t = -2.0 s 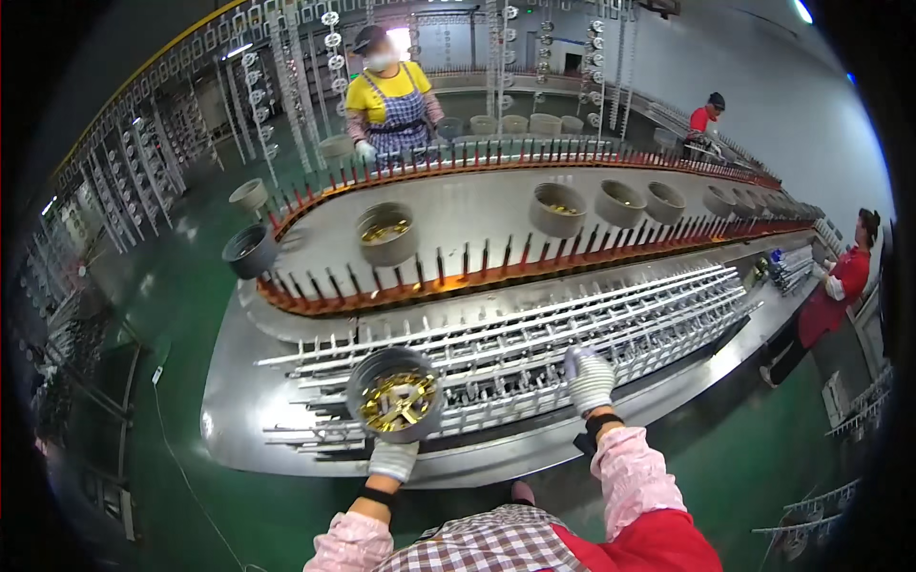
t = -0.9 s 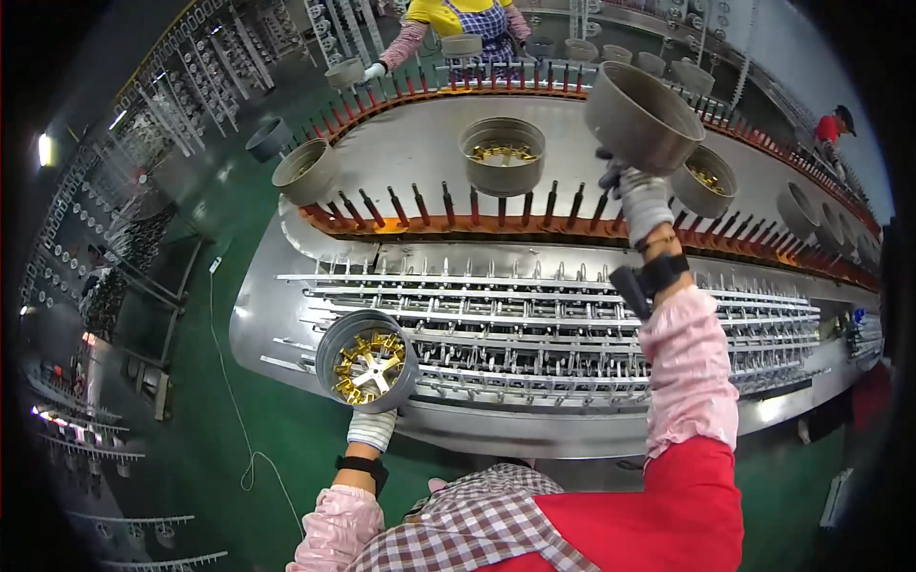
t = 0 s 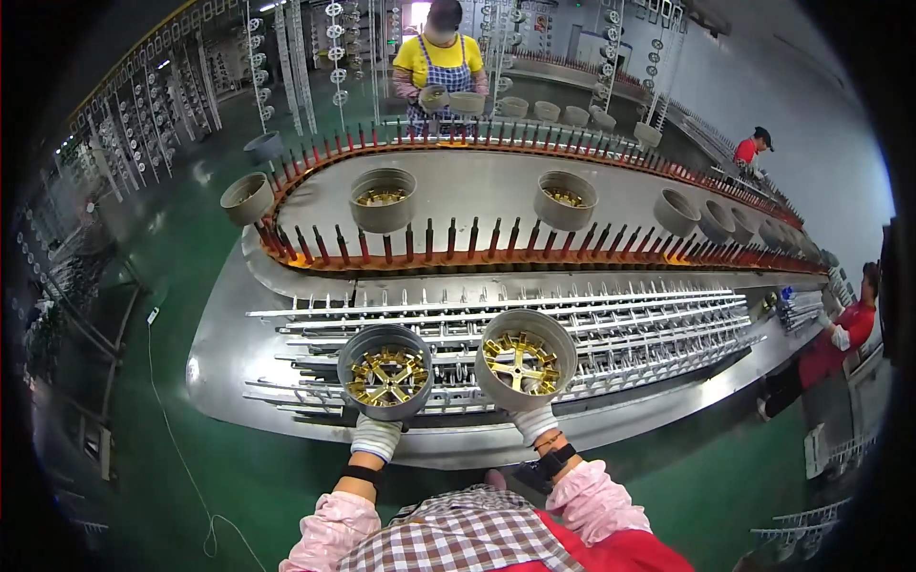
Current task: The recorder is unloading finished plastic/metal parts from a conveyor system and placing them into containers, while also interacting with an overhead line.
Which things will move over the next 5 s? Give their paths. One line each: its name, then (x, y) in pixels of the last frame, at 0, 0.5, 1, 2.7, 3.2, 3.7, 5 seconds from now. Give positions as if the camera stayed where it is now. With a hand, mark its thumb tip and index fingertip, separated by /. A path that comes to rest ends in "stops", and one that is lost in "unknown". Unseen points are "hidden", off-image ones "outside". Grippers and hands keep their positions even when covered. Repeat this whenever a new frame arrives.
blue-gray round part with gold center: (386, 373) (378, 378) (347, 391) (364, 371) (375, 368) (367, 380) (380, 372)
gray round part with gold center: (525, 360) (504, 377) (465, 390) (478, 368) (480, 363) (433, 385) (444, 374)
gray round part with gold center: (717, 220) (717, 220) (717, 220) (648, 348) (633, 354) (553, 378) (578, 363)
gray round part with gold center: hidden hidden hidden (755, 230) (755, 230) (755, 230) (705, 334)
white pegged rack rod: (293, 400) (427, 422) (390, 421) (412, 404) (517, 392) (558, 401) (574, 396)
left hand: (398, 413)/(397, 403) (397, 415)/(394, 401) (377, 426)/(373, 418) (390, 416)/(386, 413) (453, 424)/(438, 418) (535, 427)/(528, 426) (549, 409)/(541, 399)
right hand: (506, 384)/(498, 378) (488, 399)/(482, 388) (633, 306)/(628, 298) (585, 391)/(583, 378) (568, 389)/(562, 377) (692, 291)/(688, 283) (655, 378)/(651, 365)

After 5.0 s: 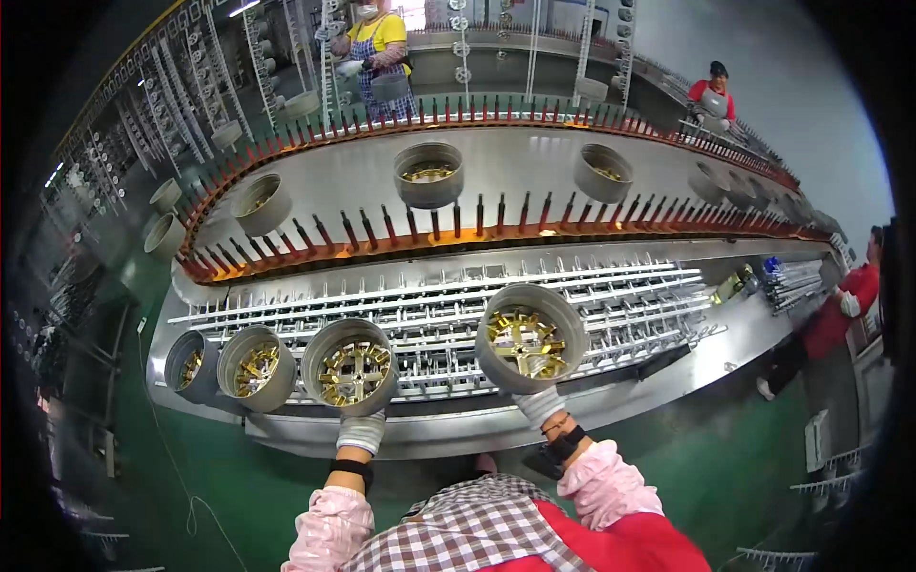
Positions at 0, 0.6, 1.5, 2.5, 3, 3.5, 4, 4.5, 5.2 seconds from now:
blue-gray round part with gold center: (190, 366) (193, 363) (214, 359) (214, 360) (216, 368) (211, 364) (205, 362) (192, 369) (225, 354)
gray round part with gold center: (256, 369) (262, 364) (264, 369) (264, 369) (266, 367) (261, 365) (251, 365) (228, 377) (263, 365)
gray round part with gold center: (351, 368) (356, 361) (337, 375) (333, 373) (349, 367) (333, 367) (313, 372) (281, 393) (309, 385)
gray round part with gold center: (530, 339) (512, 345) (484, 360) (480, 360) (497, 349) (477, 352) (448, 361) (404, 393) (455, 380)
gray round part with gold center: (737, 190) (737, 190) (737, 190) (684, 264) (637, 318) (634, 328) (571, 347) (520, 391) (561, 390)
gray round part with gold center: hidden hidden hidden hidden (786, 202) (786, 202) (786, 202) (786, 202) (742, 179)
white pegged rack rod: (429, 396) (428, 388) (378, 399) (379, 394) (396, 386) (378, 386) (359, 385) (432, 414) (467, 405)
left hand: (375, 411)/(374, 399) (380, 402)/(380, 389) (479, 411)/(472, 401) (475, 410)/(471, 403) (492, 383)/(488, 368) (476, 391)/(471, 377) (455, 402)/(450, 392) (426, 430)/(420, 430) (468, 414)/(458, 399)
right hand: (508, 386)/(505, 368) (493, 372)/(494, 357) (656, 245)/(657, 237) (633, 322)/(627, 310) (597, 359)/(595, 345) (597, 359)/(588, 346) (639, 374)/(629, 366) (712, 235)/(713, 232) (697, 198)/(696, 196)

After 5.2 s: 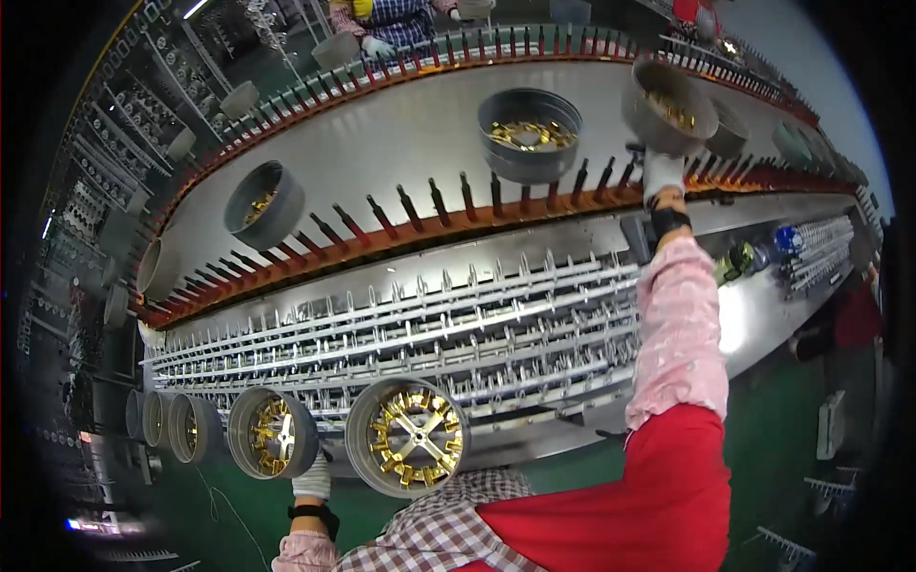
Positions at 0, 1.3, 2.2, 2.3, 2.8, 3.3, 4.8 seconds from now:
blue-gray round part with gold center: (137, 415) (136, 414) (117, 446) (118, 444) (122, 441) (123, 442) (124, 452)
gray round part with gold center: (159, 419) (163, 410) (144, 440) (144, 439) (150, 435) (148, 440) (152, 447)
gray round part with gold center: (193, 428) (204, 407) (188, 432) (188, 431) (193, 429) (189, 434) (196, 439)
gray round part with gold center: (272, 433) (292, 398) (309, 404) (309, 406) (271, 408) (259, 424) (273, 422)
gray round part with gold center: (408, 436) (446, 371) (496, 367) (497, 369) (485, 373) (464, 375) (408, 392)
gray round part with gold center: (668, 106) (584, 443) (526, 414) (531, 416) (512, 427) (525, 433) (628, 440)
white pegged rack rod: (329, 436) (362, 410) (389, 431) (390, 433) (350, 437) (334, 441) (331, 438)
left hand: (314, 452)/(311, 434) (330, 440)/(331, 433) (335, 433)/(336, 418) (333, 431)/(332, 416) (294, 433)/(293, 418) (372, 472)/(367, 455) (433, 436)/(437, 415)
right hand: (644, 139)/(645, 136) (566, 401)/(576, 376) (578, 358)/(582, 365) (572, 366)/(576, 374) (562, 370)/(565, 374) (541, 375)/(544, 371) (588, 385)/(589, 379)

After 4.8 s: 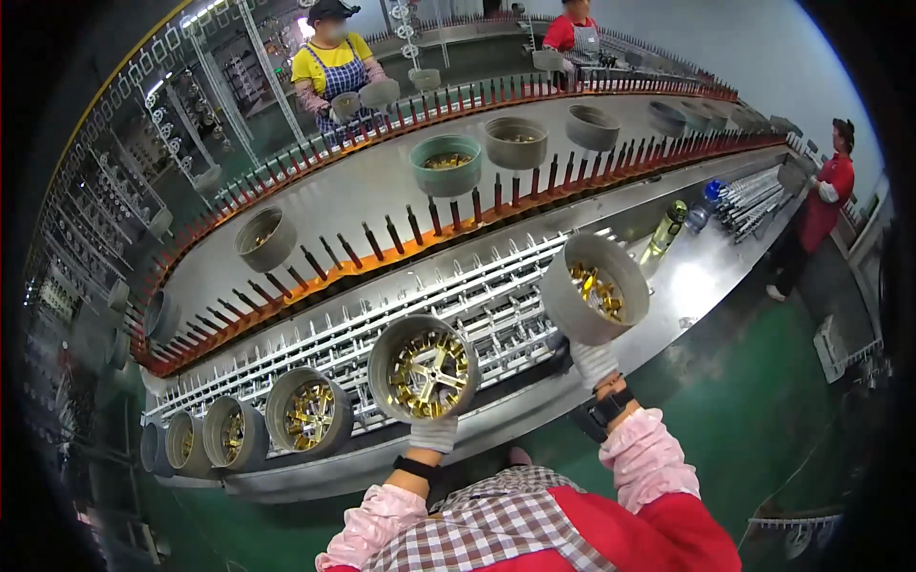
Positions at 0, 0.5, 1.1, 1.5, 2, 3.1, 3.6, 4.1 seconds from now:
blue-gray round part with gold center: (155, 449) (182, 449) (177, 456) (158, 469) hidden hidden hidden hidden
gray round part with gold center: (186, 445) (220, 440) (230, 443) (215, 449) (116, 469) hidden hidden hidden
gray round part with gold center: (233, 435) (275, 430) (305, 424) (305, 420) (295, 451) hidden hidden hidden
gray round part with gold center: (308, 412) (355, 404) (410, 386) (438, 367) (504, 412) hidden hidden hidden
gray round part with gold center: (424, 370) (486, 350) (548, 324) (610, 300) hidden hidden hidden hidden
gray round part with gold center: (594, 289) (602, 298) (631, 281) (702, 261) hidden hidden hidden hidden
white pegged rack rod: (364, 420) (421, 407) (487, 381) (533, 354) outside hidden hidden hidden
left hand: (454, 399)/(453, 382) (510, 381)/(507, 365) (518, 387)/(518, 385) (364, 433)/(364, 427) outside unknown
right hand: (570, 328)/(570, 326) (591, 326)/(586, 315) (623, 317)/(616, 311) (666, 318)/(668, 314) (586, 395)/(575, 389) (496, 551)/(481, 544) (436, 554)/(424, 544) (323, 432)/(318, 417)

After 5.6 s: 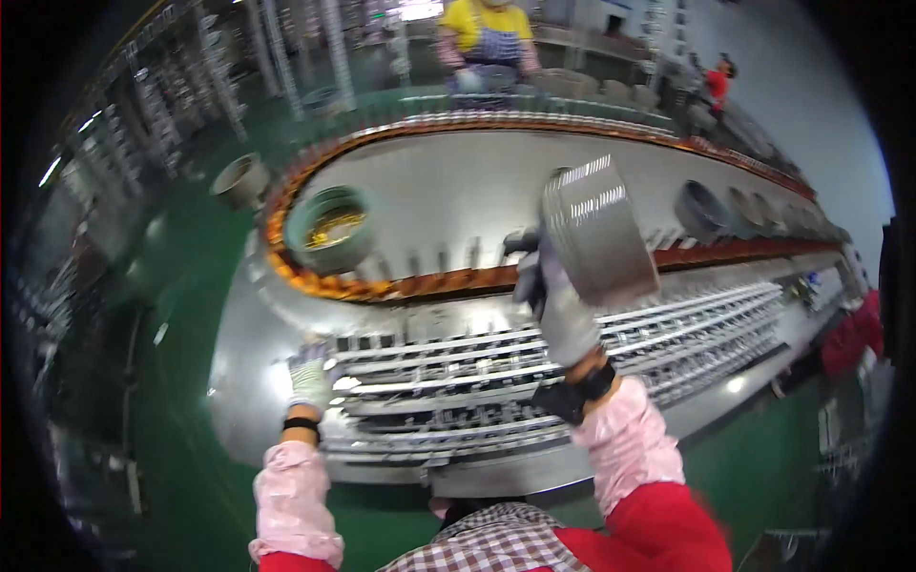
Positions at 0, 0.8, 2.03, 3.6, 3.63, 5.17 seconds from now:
gray round part with gold center: (601, 233) (744, 390) (725, 419) (509, 453) (508, 455) (559, 461)
greenish round part with gold center: hidden (595, 221) (595, 221) (595, 221) (595, 221) (551, 417)
gray round part with gold center: hidden (796, 225) (796, 225) (796, 225) (796, 225) (746, 235)
white pegged rack rod: hidden (616, 365) (532, 408) (580, 414) stops
left hand: (338, 370)/(326, 346) (309, 423)/(295, 400) (403, 470)/(388, 454) (367, 398)/(369, 386) (373, 385)/(376, 372) (623, 437)/(609, 424)
right hand: (542, 265)/(519, 265) (732, 379)/(714, 364) (702, 418)/(701, 406) (487, 452)/(485, 431) (488, 457)/(485, 435) (751, 254)/(735, 247)

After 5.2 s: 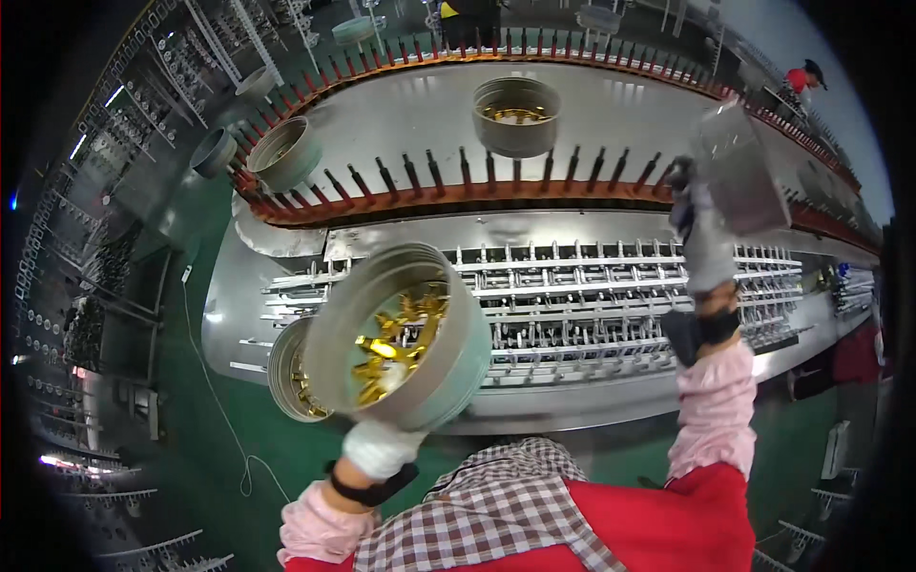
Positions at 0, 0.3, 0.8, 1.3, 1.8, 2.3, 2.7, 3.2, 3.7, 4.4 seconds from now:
gray round part with gold center: (298, 370) (298, 370) (298, 370) (298, 370) (329, 366) (332, 356) (330, 355) (325, 353) (335, 359) (343, 370)
greenish round part with gold center: (396, 340) (451, 338) (470, 326) (469, 312) (420, 325) (375, 354) (376, 356) (380, 337) (398, 315) (408, 310)
gray round part with gold center: (740, 169) (729, 374) (621, 412) (602, 396) (607, 360) (538, 362) (534, 363) (545, 348) (578, 342) (598, 349)
gray round part with gold center: hidden hidden hidden (828, 194) (828, 194) (828, 194) (812, 170) (842, 306) (745, 352) (722, 352)
white pegged rack rod: (530, 372) (530, 372) (530, 372) (530, 372) (609, 342) (552, 374) (550, 376) (571, 352) (570, 338) (563, 331)
left hand: (421, 377)/(427, 360) (466, 365)/(480, 357) (467, 370)/(478, 361) (468, 375)/(471, 362) (460, 373)/(456, 352) (447, 382)/(437, 378) (447, 391)/(432, 388) (435, 373)/(430, 375) (443, 361)/(442, 361) (458, 361)/(446, 352)
right hand: (698, 162)/(679, 156) (662, 339)/(650, 324) (586, 371)/(586, 349) (570, 371)/(572, 349) (620, 396)/(607, 381) (759, 205)/(762, 202) (753, 176)/(752, 172) (747, 311)/(750, 301) (660, 355)/(658, 337) (637, 350)/(637, 331)

